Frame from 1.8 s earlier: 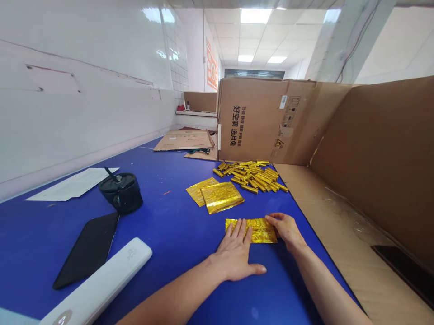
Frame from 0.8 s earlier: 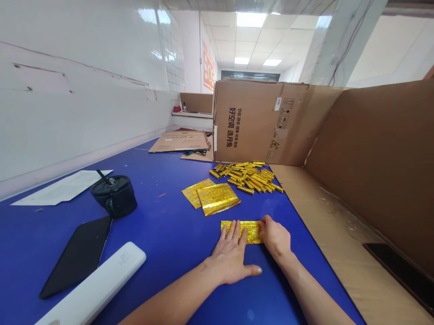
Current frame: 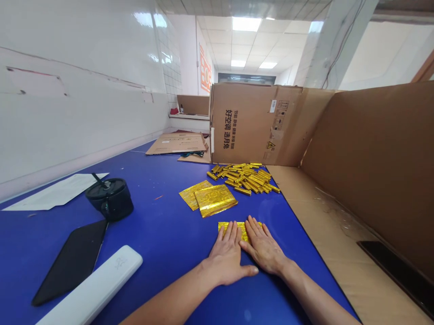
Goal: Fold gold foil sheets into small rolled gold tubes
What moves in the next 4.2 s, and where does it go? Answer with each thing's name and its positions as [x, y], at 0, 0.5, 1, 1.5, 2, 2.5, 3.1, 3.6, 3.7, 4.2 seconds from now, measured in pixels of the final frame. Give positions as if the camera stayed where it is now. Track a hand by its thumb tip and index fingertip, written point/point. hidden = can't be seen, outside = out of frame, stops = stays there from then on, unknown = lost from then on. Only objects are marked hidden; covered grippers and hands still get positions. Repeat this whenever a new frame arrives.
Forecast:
left hand: [258, 270]/[242, 228] [258, 266]/[240, 223] [249, 265]/[239, 227] [244, 262]/[241, 228] [251, 265]/[239, 227] [237, 271]/[237, 239] [229, 239]/[232, 241] [223, 221]/[227, 223] [223, 223]/[227, 220] [252, 261]/[243, 229]
right hand: [241, 241]/[245, 222] [242, 242]/[245, 222] [244, 243]/[246, 222] [231, 253]/[235, 226] [249, 262]/[250, 236] [247, 265]/[250, 236] [258, 237]/[252, 240] [252, 218]/[251, 225] [251, 222]/[249, 227] [250, 222]/[248, 218]

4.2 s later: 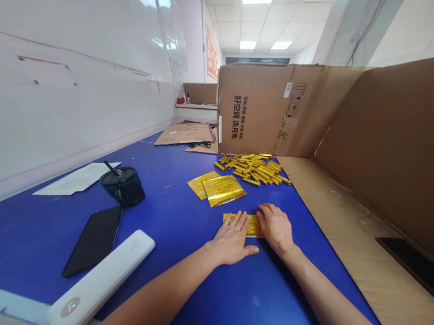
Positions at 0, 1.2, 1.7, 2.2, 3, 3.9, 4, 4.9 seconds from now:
gold foil sheet with tan paper backing: [249, 225] [250, 225] [249, 225] [249, 225] [247, 225] [249, 199] [247, 200] [249, 218]
left hand: [259, 250]/[251, 219] [270, 253]/[252, 211] [255, 251]/[246, 217] [251, 246]/[249, 217] [242, 222]/[233, 221] [250, 212]/[247, 207] [251, 215]/[248, 209] [231, 213]/[234, 205]
right hand: [258, 213]/[256, 208] [250, 240]/[250, 218] [253, 239]/[254, 218] [231, 235]/[237, 213] [252, 236]/[254, 217] [262, 217]/[256, 218] [262, 217]/[259, 219] [271, 218]/[273, 220]

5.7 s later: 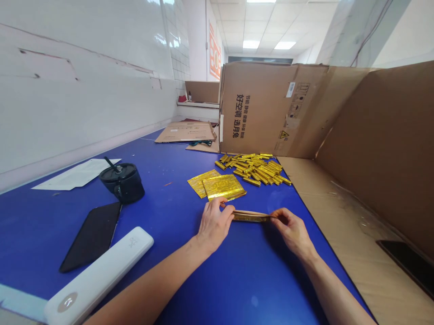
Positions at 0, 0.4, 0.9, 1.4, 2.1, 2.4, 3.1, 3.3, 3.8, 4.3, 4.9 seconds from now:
left hand: [230, 214]/[234, 210] [232, 214]/[238, 209] [232, 217]/[233, 220] [232, 222]/[233, 224] [226, 219]/[226, 220] [225, 220]/[225, 220] [223, 221]/[223, 218] [223, 221]/[223, 219] [224, 222]/[224, 221] [229, 223]/[237, 219] [243, 238]/[240, 226]
right hand: [273, 218]/[272, 219] [273, 218]/[271, 219] [272, 220]/[272, 210] [265, 233]/[259, 229] [268, 225]/[271, 230] [267, 223]/[272, 230] [268, 225]/[268, 230] [268, 225]/[268, 231] [267, 226]/[268, 231] [266, 227]/[268, 232] [256, 230]/[252, 216]

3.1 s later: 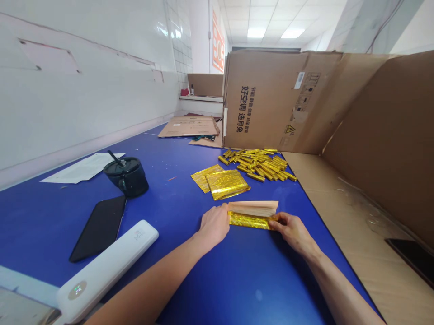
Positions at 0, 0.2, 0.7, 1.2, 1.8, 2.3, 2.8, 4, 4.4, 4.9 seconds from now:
gold foil sheet with tan paper backing: [252, 215] [252, 216] [252, 213] [251, 213] [250, 214] [251, 214] [251, 214] [255, 230] stops
left hand: [227, 215]/[227, 213] [226, 216]/[226, 214] [228, 216]/[227, 215] [233, 217]/[241, 215] [247, 233]/[244, 221] [245, 234]/[244, 220] [255, 251]/[252, 222] [250, 227]/[245, 209] [252, 229]/[248, 208] [252, 233]/[250, 210]
right hand: [272, 221]/[271, 225] [272, 221]/[272, 226] [271, 221]/[271, 227] [270, 222]/[272, 227] [260, 225]/[256, 212] [254, 254]/[262, 225] [252, 254]/[261, 225] [258, 240]/[251, 223] [256, 242]/[254, 220] [252, 243]/[252, 220]

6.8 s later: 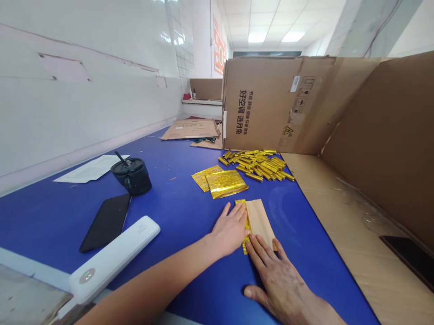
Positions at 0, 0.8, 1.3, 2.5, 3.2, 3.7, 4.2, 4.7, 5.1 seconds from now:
gold foil sheet with tan paper backing: [256, 226] [256, 225] [259, 229] [252, 242] [246, 231] stops
left hand: [250, 228]/[248, 210] [249, 232]/[249, 215] [249, 232]/[249, 215] [239, 224]/[239, 226] [228, 214]/[228, 214] [233, 220]/[240, 221] [232, 234]/[239, 218] [245, 253]/[240, 220] [233, 247]/[234, 222]
right hand: [245, 290]/[245, 243] [244, 297]/[245, 244] [237, 205]/[234, 199] [251, 217]/[248, 209] [260, 214]/[260, 220] [254, 223]/[248, 221] [268, 233]/[256, 222] [232, 240]/[235, 216] [263, 255]/[256, 225]

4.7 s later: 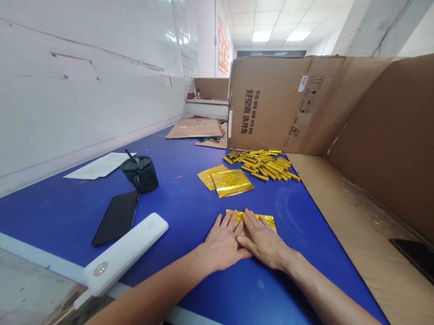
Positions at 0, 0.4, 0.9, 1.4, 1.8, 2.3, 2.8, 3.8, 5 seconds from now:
left hand: [252, 252]/[246, 219] [240, 245]/[240, 221] [237, 245]/[238, 230] [236, 224]/[236, 225] [235, 225]/[235, 224] [232, 228]/[242, 221] [246, 251]/[241, 218] [249, 262]/[247, 224] [238, 233]/[246, 225]
right hand: [239, 238]/[241, 215] [270, 254]/[262, 224] [270, 233]/[266, 240] [266, 232]/[268, 238] [266, 232]/[268, 238] [267, 232]/[261, 225] [268, 234]/[260, 225] [257, 258]/[258, 228] [268, 238]/[259, 232]

